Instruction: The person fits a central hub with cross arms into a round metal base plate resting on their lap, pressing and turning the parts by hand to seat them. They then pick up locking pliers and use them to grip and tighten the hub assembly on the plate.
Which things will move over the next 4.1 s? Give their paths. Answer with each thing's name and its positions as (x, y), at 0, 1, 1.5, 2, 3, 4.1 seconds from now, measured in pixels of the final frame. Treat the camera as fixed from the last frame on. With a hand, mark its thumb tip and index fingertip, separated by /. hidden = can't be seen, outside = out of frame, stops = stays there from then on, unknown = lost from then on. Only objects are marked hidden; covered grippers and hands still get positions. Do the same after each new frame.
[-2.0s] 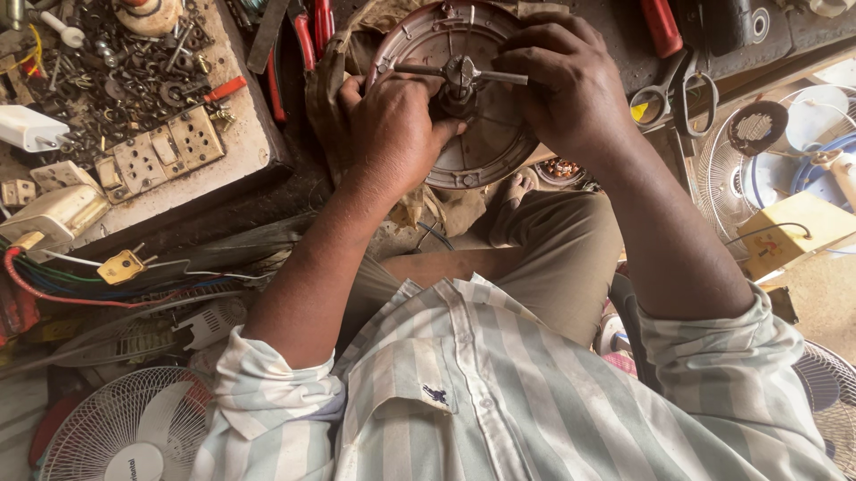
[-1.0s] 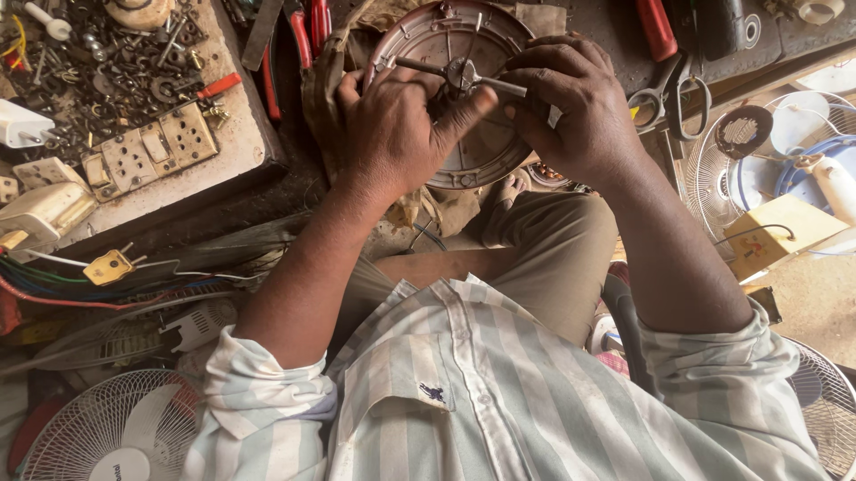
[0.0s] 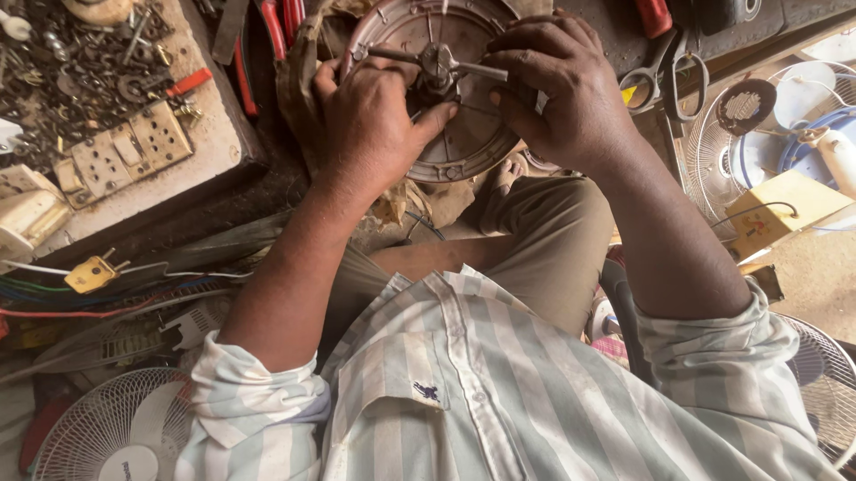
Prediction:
right hand: (502, 100)/(496, 66) (497, 98)/(492, 60) (504, 81)/(496, 57) (508, 68)/(505, 39) (503, 64)/(496, 31) (463, 166)/(466, 145)

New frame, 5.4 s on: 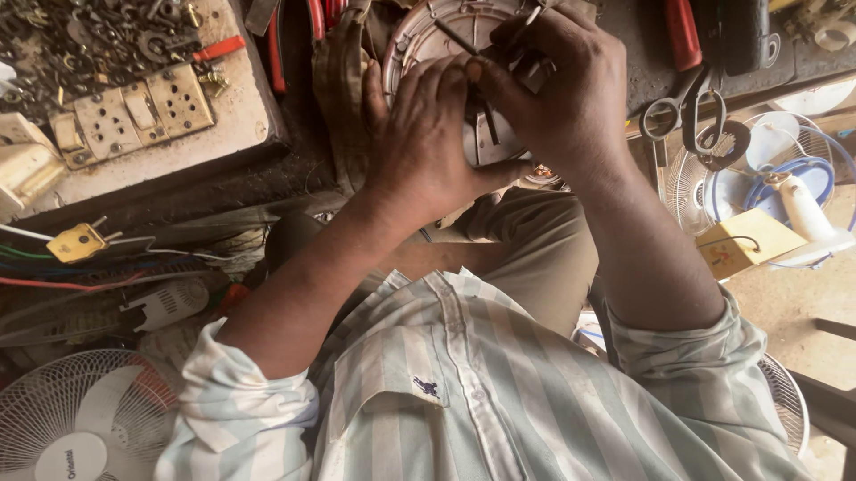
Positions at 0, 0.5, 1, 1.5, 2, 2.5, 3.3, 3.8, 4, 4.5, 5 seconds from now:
round metal fan cover plate: (476, 77) (471, 89) (478, 90) (475, 90) (478, 82) (467, 83) (467, 83) (469, 92) (460, 87) (470, 89) (469, 91)
left hand: (529, 171)/(464, 62) (515, 147)/(468, 68) (498, 144)/(468, 67) (436, 107)/(455, 93) (439, 105)/(435, 81) (427, 148)/(435, 140) (482, 179)/(478, 163) (468, 124)/(454, 63) (473, 122)/(463, 73) (480, 121)/(471, 73) (471, 125)/(468, 69)
right hand: (484, 74)/(504, 41) (484, 70)/(500, 49) (487, 70)/(505, 52) (487, 68)/(501, 54) (486, 77)/(493, 55) (551, 74)/(597, 39) (560, 4)/outside (541, 113)/(561, 72) (533, 64)/(539, 2) (519, 43)/(499, 4) (532, 59)/outside

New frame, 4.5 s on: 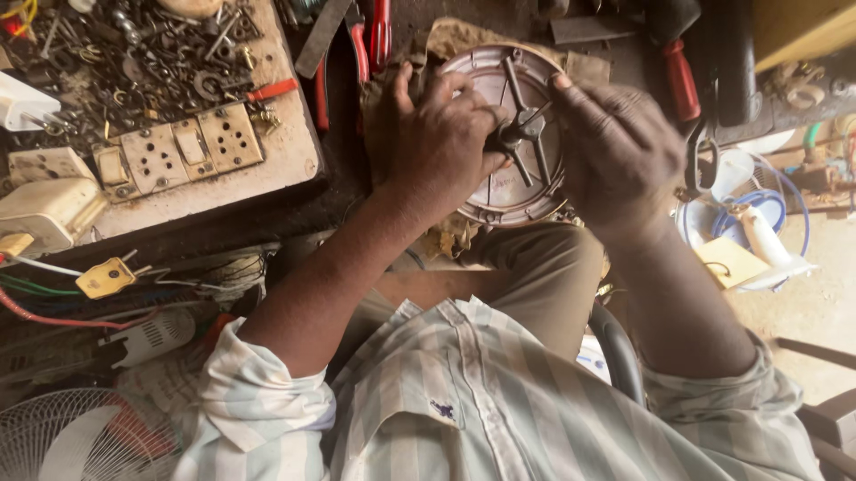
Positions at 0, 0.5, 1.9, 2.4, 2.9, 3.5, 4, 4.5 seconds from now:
metal hub with cross arms: (520, 127) (523, 128) (528, 126) (548, 113) (535, 120) (533, 123) (534, 119) (546, 107)
left hand: (509, 163)/(503, 119) (499, 166)/(501, 116) (487, 116)/(486, 74) (566, 119)/(565, 49) (537, 133)/(626, 27) (544, 132)/(593, 49) (547, 130)/(584, 53) (543, 132)/(586, 66)
right hand: (572, 102)/(565, 72) (581, 116)/(589, 68) (521, 191)/(521, 169) (527, 159)/(539, 126) (528, 161)/(580, 88) (505, 142)/(568, 81) (502, 131)/(564, 93) (494, 111)/(575, 53)

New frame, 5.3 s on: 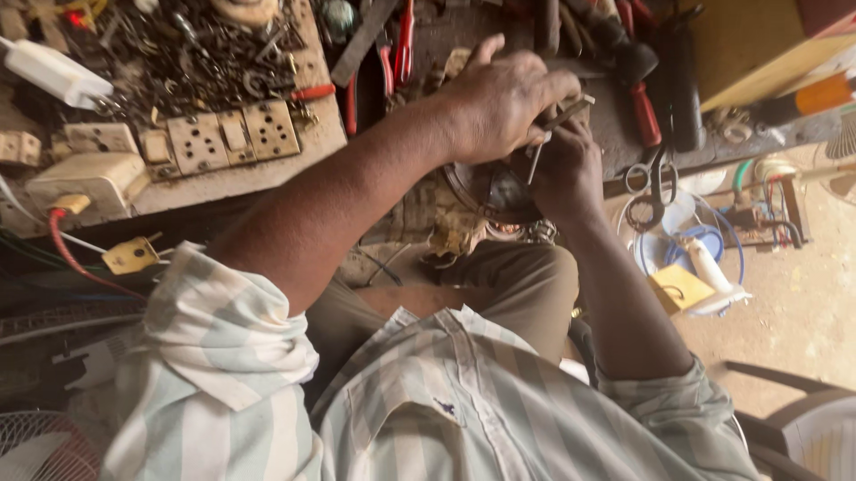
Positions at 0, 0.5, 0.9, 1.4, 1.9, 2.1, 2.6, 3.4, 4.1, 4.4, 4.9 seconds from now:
metal hub with cross arms: (546, 120) (547, 120) (546, 121) (542, 131) (541, 135) (542, 135) (547, 136) (534, 143) stops
left hand: (542, 140)/(573, 85) (546, 138)/(574, 86) (548, 138)/(574, 89) (544, 144)/(565, 101) (543, 147)/(561, 111) (544, 149)/(563, 111) (537, 148)/(563, 111) (499, 156)/(504, 106) (494, 166)/(518, 106) (494, 170)/(519, 108) (493, 160)/(523, 116)
right hand: (505, 155)/(515, 127) (515, 169)/(535, 131) (535, 166)/(529, 129) (529, 154)/(505, 113) (530, 155)/(520, 123) (536, 159)/(530, 127) (535, 172)/(538, 143) (521, 178)/(514, 136) (518, 178)/(510, 139) (520, 180)/(512, 137) (521, 182)/(517, 145)

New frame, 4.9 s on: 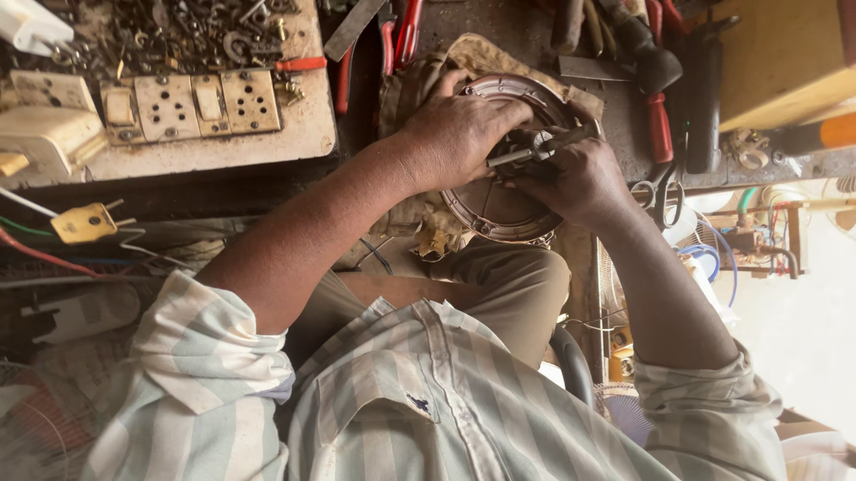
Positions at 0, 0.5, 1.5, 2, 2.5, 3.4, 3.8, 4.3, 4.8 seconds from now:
metal hub with cross arms: (540, 146) (559, 129) (540, 141) (545, 134) (541, 136) (532, 137) stops
black-handled hammer: (702, 96) (702, 96) (702, 96) (702, 96) (710, 102) (748, 54) (668, 118) (655, 121) (726, 50)
left hand: (489, 157)/(526, 114) (579, 149)/(602, 85) (558, 147)/(556, 130) (557, 146)/(550, 127) (553, 148)/(551, 131) (548, 144)/(546, 126) (548, 145)/(548, 129) (549, 144)/(545, 131) (544, 145)/(525, 133)
right hand: (516, 184)/(516, 144) (540, 204)/(563, 157) (590, 132)/(598, 112) (585, 133)/(589, 110) (737, 83)/(793, 37) (733, 94)/(760, 79) (672, 195)/(723, 107) (660, 200)/(698, 115) (693, 75)/(754, 2)

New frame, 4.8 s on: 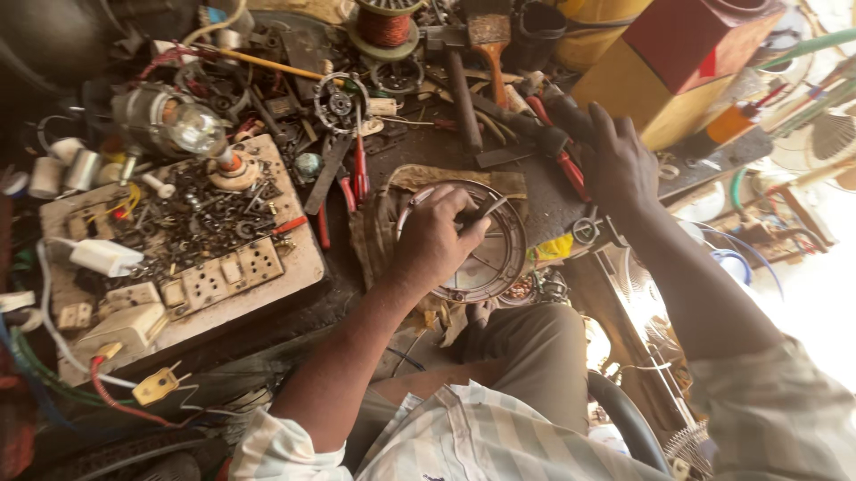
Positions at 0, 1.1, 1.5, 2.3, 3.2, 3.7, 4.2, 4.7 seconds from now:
black-handled hammer: (572, 123) (593, 154) stops
left hand: (485, 223)/(467, 219) (500, 238)/(508, 218) (498, 243)/(495, 237) (497, 231)/(518, 197) (490, 224)/(509, 193) (508, 231)/(489, 174) (484, 242)/(480, 197) (486, 238)/(472, 196)
right hand: (572, 140)/(586, 86) (490, 266)/(493, 243) (473, 290)/(492, 241) (464, 316)/(496, 236) (476, 315)/(503, 260) (507, 294)/(499, 244) (480, 253)/(478, 214) (484, 233)/(483, 222)

